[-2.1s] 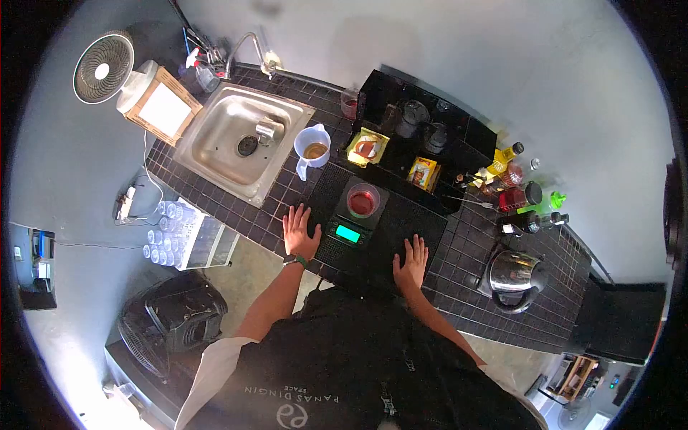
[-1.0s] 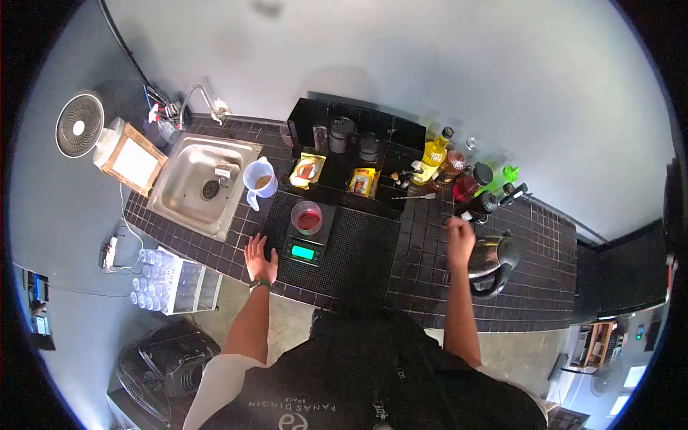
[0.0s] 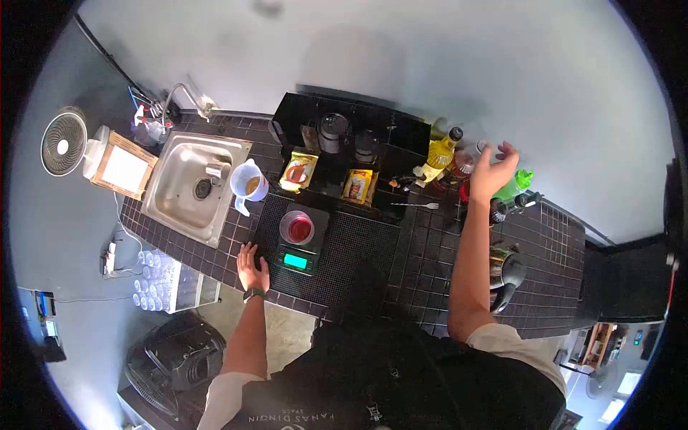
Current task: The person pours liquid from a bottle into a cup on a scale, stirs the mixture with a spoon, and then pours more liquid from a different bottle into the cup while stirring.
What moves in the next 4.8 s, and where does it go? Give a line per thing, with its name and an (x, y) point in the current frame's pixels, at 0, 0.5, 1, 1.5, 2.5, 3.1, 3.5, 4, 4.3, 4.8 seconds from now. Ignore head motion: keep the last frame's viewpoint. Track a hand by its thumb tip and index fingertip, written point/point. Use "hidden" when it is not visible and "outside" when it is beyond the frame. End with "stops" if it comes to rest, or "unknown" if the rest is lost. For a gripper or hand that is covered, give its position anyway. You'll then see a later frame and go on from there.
clear glass bottle of amber syrup: (462, 163) (461, 169) (477, 243) (380, 282) (384, 268) (382, 272) (372, 271) (343, 254) stops
right hand: (481, 144)/(499, 140) (467, 160)/(474, 155) (493, 242)/(498, 228) (382, 291)/(386, 277) (347, 278)/(366, 268) (344, 280)/(361, 269) (341, 279)/(367, 261) (325, 278)/(335, 241) (325, 277)/(332, 240) (335, 280)/(338, 244)

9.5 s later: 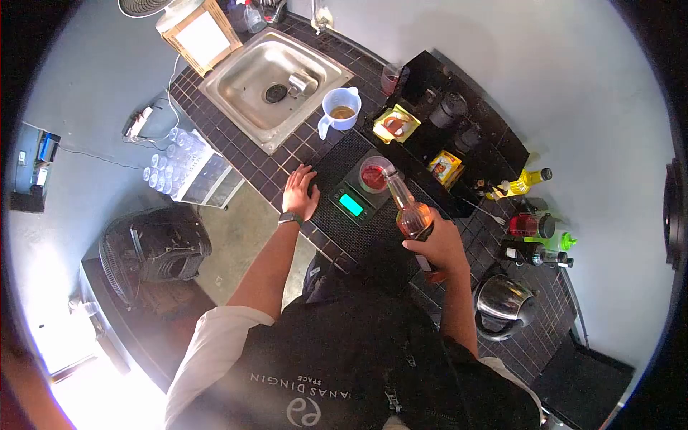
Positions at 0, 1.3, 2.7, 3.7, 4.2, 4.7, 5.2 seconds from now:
clear glass bottle of amber syrup: (414, 221) (411, 224) (406, 218) (403, 225) stops

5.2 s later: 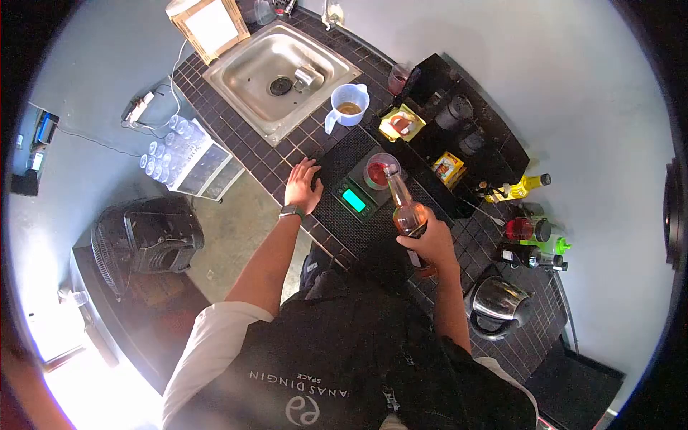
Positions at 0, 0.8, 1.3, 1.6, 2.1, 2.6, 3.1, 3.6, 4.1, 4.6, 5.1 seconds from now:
clear glass bottle of amber syrup: (410, 219) (412, 219) (436, 227) (471, 249) (507, 236) (520, 211) stops
right hand: (399, 240)/(417, 208) (400, 241)/(420, 208) (410, 237)/(439, 215) (450, 243)/(479, 241) (492, 226)/(515, 236) (497, 211)/(514, 216) (498, 215)/(507, 219) (377, 231)/(379, 218) (365, 229)/(371, 208) stops

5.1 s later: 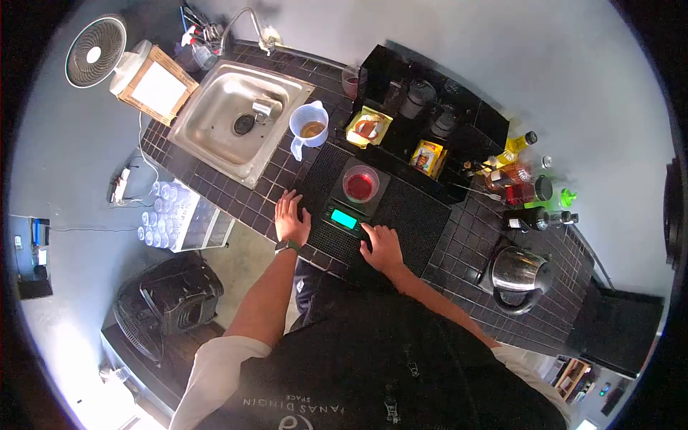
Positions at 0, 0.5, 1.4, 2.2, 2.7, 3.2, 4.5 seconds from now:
long metal bar spoon: (477, 191) (477, 191) (475, 189) (385, 193) (368, 177) (361, 176) (366, 179)
right hand: (363, 242)/(364, 223) (396, 244)/(396, 237) (487, 186)/(481, 183) (400, 193)/(393, 192) (373, 178)/(373, 174) (366, 177)/(366, 173) (375, 176)/(375, 172)

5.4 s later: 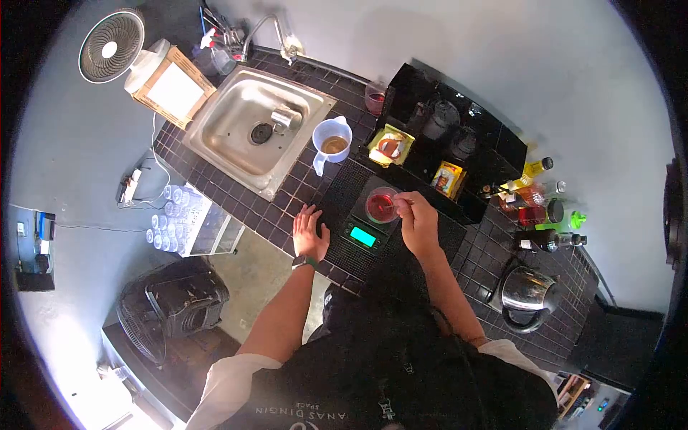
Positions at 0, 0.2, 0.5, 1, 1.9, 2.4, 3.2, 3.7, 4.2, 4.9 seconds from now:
long metal bar spoon: (393, 205) (393, 201) (391, 203) (390, 200) (432, 206) (475, 207) (491, 231) stops
dark glass bottle with black cap: (536, 241) (536, 241) (536, 241) (536, 241) (536, 241) (536, 241) (536, 241) (536, 240) (547, 249) (444, 268)
right hand: (399, 201)/(398, 198) (399, 200)/(397, 196) (398, 198)/(395, 194) (395, 196)/(392, 191) (466, 197)/(454, 194) (519, 207)/(508, 200) (531, 220)/(536, 218) (565, 227)/(571, 235) (575, 240)/(576, 239) (438, 279)/(445, 273)

